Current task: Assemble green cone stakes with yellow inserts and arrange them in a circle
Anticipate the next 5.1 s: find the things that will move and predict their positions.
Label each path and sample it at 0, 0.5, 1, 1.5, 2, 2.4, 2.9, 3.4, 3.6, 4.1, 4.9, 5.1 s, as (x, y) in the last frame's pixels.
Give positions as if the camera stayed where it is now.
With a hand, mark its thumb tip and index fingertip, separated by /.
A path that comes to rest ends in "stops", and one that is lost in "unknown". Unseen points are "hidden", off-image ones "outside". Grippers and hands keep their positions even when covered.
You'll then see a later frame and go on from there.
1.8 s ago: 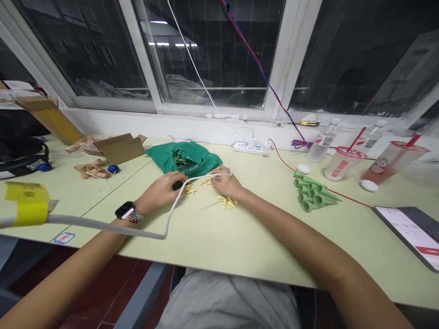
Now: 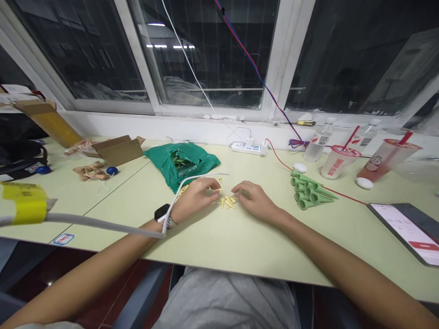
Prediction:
small yellow insert: hidden (251, 185) (249, 188) (248, 190) (247, 189) (248, 190) (248, 191) (249, 192) (247, 196) (247, 194) (247, 190) (247, 189)
left hand: (220, 192)/(221, 193) (250, 185)/(249, 178) (250, 192)/(252, 188) (249, 191)/(247, 196) (248, 191)/(244, 201) (250, 188)/(242, 200) (250, 184)/(244, 200) (252, 188)/(242, 196) (252, 195)/(237, 199) (248, 193)/(247, 193) (246, 183)/(239, 198) (245, 182)/(236, 197)
right hand: (238, 194)/(232, 195) (252, 188)/(246, 183) (253, 179)/(254, 197) (249, 183)/(255, 198) (246, 182)/(252, 198) (250, 181)/(256, 198) (250, 182)/(251, 200) (253, 185)/(253, 200) (248, 193)/(257, 203) (248, 182)/(255, 198) (251, 188)/(254, 199) (251, 186)/(254, 198)

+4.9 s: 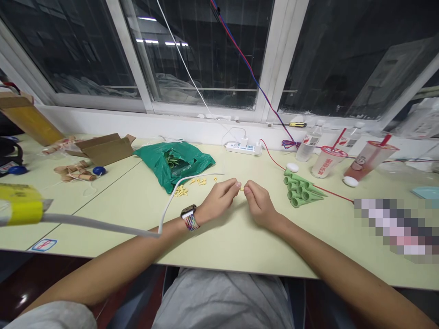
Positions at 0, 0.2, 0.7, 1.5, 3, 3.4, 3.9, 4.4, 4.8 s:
left hand: (241, 183)/(234, 198) (240, 182)/(232, 197) (242, 185)/(239, 190) (238, 180)/(233, 190) (181, 185)/(182, 182) (189, 192)/(192, 191) (185, 194)/(186, 194) (185, 195)/(185, 194) (188, 197)/(193, 189)
right hand: (246, 188)/(249, 199) (246, 186)/(249, 198) (248, 183)/(249, 195) (245, 186)/(246, 191) (210, 178)/(204, 176) (218, 182)/(213, 180) (206, 183)/(202, 182) (212, 183)/(206, 183) (222, 205)/(213, 203)

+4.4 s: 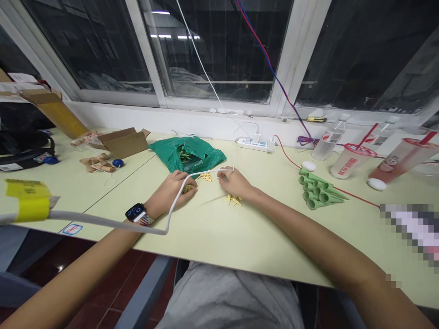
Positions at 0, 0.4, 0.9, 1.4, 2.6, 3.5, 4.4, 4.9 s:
small yellow insert: hidden hidden (227, 192) (260, 185) (254, 190) (253, 188) (255, 193) (257, 196)
left hand: (196, 189)/(196, 188) (199, 191)/(203, 183) (225, 199)/(224, 195) (257, 185)/(256, 188) (256, 184)/(249, 196) (255, 191)/(253, 192) (260, 189)/(255, 197) (259, 193)/(252, 201)
right hand: (222, 178)/(217, 178) (232, 201)/(223, 198) (231, 192)/(229, 196) (260, 180)/(261, 191) (255, 184)/(255, 199) (257, 181)/(264, 198) (257, 183)/(263, 197) (259, 191)/(261, 200)

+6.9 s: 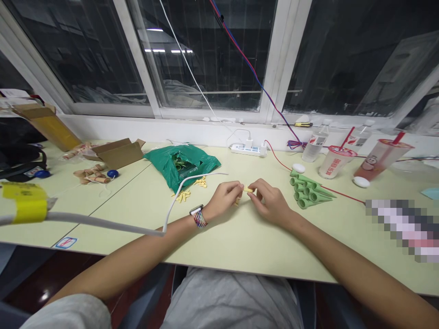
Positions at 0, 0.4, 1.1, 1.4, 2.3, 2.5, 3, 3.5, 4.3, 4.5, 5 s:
small yellow insert: (249, 190) (248, 190) (243, 200) (243, 199) hidden hidden hidden hidden hidden hidden hidden
small yellow insert: hidden hidden hidden hidden hidden hidden hidden (232, 188) (241, 185) (241, 184) (240, 190)
left hand: (245, 184)/(240, 199) (243, 181)/(236, 197) (242, 183)/(242, 185) (239, 186)/(243, 189) (182, 190)/(183, 192) (182, 190)/(184, 190) (210, 196)/(215, 193) (230, 190)/(233, 189) (242, 187)/(243, 186) (241, 188)/(244, 182) (240, 192)/(240, 192)
right hand: (251, 194)/(250, 193) (251, 194)/(250, 193) (247, 203)/(243, 201) (246, 202)/(243, 201) (203, 179)/(201, 179) (206, 178)/(205, 177) (237, 191)/(230, 192) (239, 190)/(235, 191) (243, 184)/(244, 193) (243, 180)/(246, 194) (241, 183)/(248, 198)

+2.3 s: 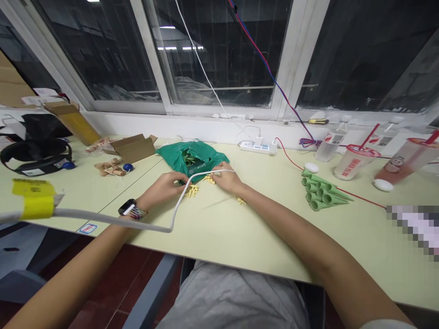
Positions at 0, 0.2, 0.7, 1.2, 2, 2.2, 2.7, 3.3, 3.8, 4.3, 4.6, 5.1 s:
small yellow insert: hidden hidden hidden (240, 185) (250, 182) (250, 181) (248, 187) (248, 189) (248, 191) (249, 186) (248, 187) (247, 193)
left hand: (191, 185)/(191, 187) (191, 184)/(193, 185) (217, 191)/(223, 189) (238, 187)/(241, 186) (250, 184)/(251, 183) (249, 185)/(252, 179) (249, 189)/(248, 189) (253, 184)/(249, 194) (253, 187)/(244, 196) (252, 183)/(246, 195) (252, 185)/(245, 197) (251, 192)/(238, 198)
right hand: (211, 174)/(209, 175) (214, 174)/(213, 173) (245, 188)/(238, 189) (247, 188)/(242, 188) (252, 181)/(252, 190) (252, 177)/(254, 192) (249, 180)/(256, 196) (252, 181)/(254, 195) (251, 190)/(254, 198) (251, 178)/(255, 194) (251, 181)/(254, 196) (248, 195)/(257, 202)

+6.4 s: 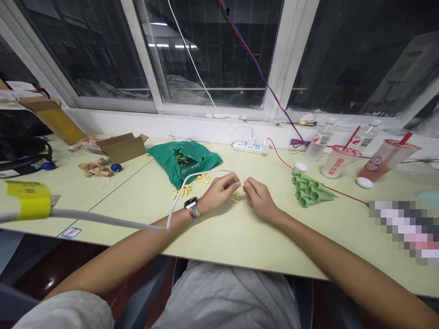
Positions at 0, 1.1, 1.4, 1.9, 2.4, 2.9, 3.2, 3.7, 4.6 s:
small yellow insert: hidden hidden hidden (235, 197) (235, 197) (249, 180) (249, 181) (249, 183) (252, 184)
left hand: (241, 182)/(237, 189) (183, 182)/(183, 183) (179, 183)/(181, 182) (226, 200)/(230, 193) (230, 201)/(229, 201) (247, 182)/(251, 180) (245, 183)/(246, 183) (249, 187)/(247, 185) (252, 182)/(243, 193)
right hand: (245, 182)/(246, 193) (209, 174)/(206, 173) (212, 175)/(205, 170) (244, 194)/(234, 194) (243, 196)/(234, 195) (249, 180)/(249, 180) (252, 177)/(250, 178) (249, 177)/(253, 189) (252, 176)/(258, 193)

